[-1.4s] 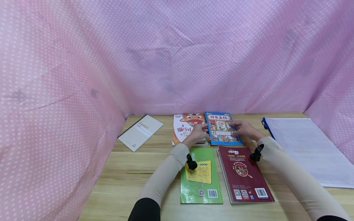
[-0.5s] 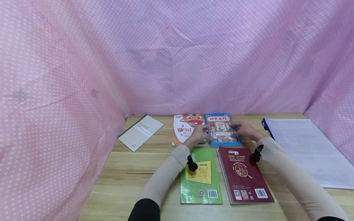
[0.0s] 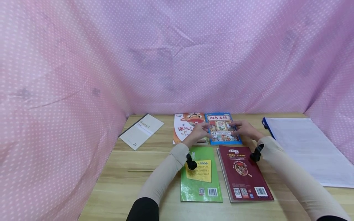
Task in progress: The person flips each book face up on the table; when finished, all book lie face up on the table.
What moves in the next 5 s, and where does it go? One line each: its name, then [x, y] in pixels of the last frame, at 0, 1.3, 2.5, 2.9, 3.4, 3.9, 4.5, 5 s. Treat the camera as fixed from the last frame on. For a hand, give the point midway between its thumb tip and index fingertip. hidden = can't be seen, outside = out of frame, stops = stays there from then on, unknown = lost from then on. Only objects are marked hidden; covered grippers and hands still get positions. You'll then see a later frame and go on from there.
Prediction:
left hand: [211, 131] [180, 150] [181, 154] stops
right hand: [231, 129] [210, 142] [208, 153] stops

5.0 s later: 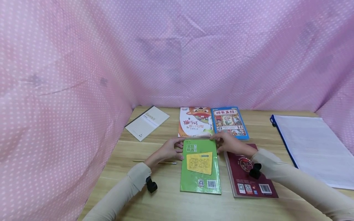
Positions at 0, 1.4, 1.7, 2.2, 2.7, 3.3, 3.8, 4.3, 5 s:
green book: [200, 165] [199, 161] [201, 160] [198, 160] [193, 160] [187, 159] [183, 160] [181, 162] [186, 164]
left hand: [184, 149] [188, 149] [192, 150] [195, 148] [189, 137] [180, 133] [174, 134] [170, 137] [174, 141]
right hand: [212, 147] [207, 134] [206, 132] [199, 131] [190, 131] [184, 136] [184, 142] [185, 145] [193, 148]

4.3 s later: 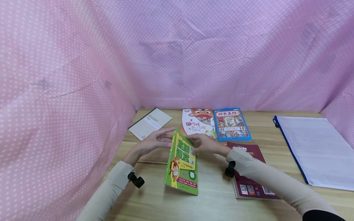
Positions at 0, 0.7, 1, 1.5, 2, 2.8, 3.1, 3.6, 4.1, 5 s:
green book: [183, 163] [187, 165] [190, 166] [195, 167] [195, 167] [198, 168] [198, 167] [199, 166] [200, 166] [201, 164]
left hand: [172, 138] [176, 142] [178, 145] [184, 146] [184, 147] [184, 150] stops
right hand: [187, 146] [195, 149] [198, 150] [204, 151] [207, 152] [208, 150] [209, 150] [211, 150] stops

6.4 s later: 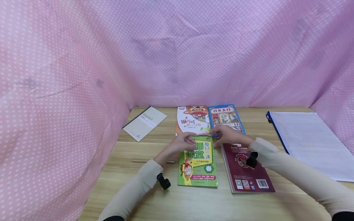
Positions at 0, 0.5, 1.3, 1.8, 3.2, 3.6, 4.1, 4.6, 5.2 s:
left hand: [196, 142] [213, 144] [225, 150] [227, 162] [235, 175] stops
right hand: [211, 140] [220, 137] [239, 142] [248, 144] [254, 144] [253, 144] [254, 144] stops

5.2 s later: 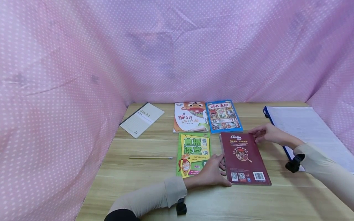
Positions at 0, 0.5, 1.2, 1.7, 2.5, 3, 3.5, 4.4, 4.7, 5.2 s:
dark red book: [244, 158] [244, 158] [244, 158] [244, 157] [244, 156] [243, 156] [242, 156] [237, 153] stops
left hand: [231, 170] [231, 170] [229, 169] [229, 169] [229, 170] [229, 170] [229, 170] [231, 171] [231, 169] [233, 154]
right hand: [252, 137] [253, 137] [254, 133] [253, 130] [246, 127] [242, 128] [240, 129] [237, 121] [234, 120] [233, 120]

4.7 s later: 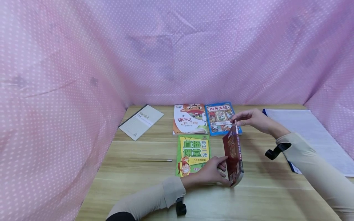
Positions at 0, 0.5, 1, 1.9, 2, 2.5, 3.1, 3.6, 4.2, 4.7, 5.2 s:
dark red book: [233, 154] [234, 155] [228, 154] [226, 155] [226, 155] [224, 155] [220, 154] [215, 155] [213, 157] [217, 158] [222, 160]
left hand: [230, 171] [233, 156] [229, 142] [225, 140] [225, 139] [224, 138] [219, 137] [212, 144] [208, 145] [206, 150] [207, 158]
right hand: [233, 122] [233, 122] [228, 122] [224, 130] [223, 131] [222, 132] [221, 138] [220, 139] [221, 142] [225, 141] [229, 142]

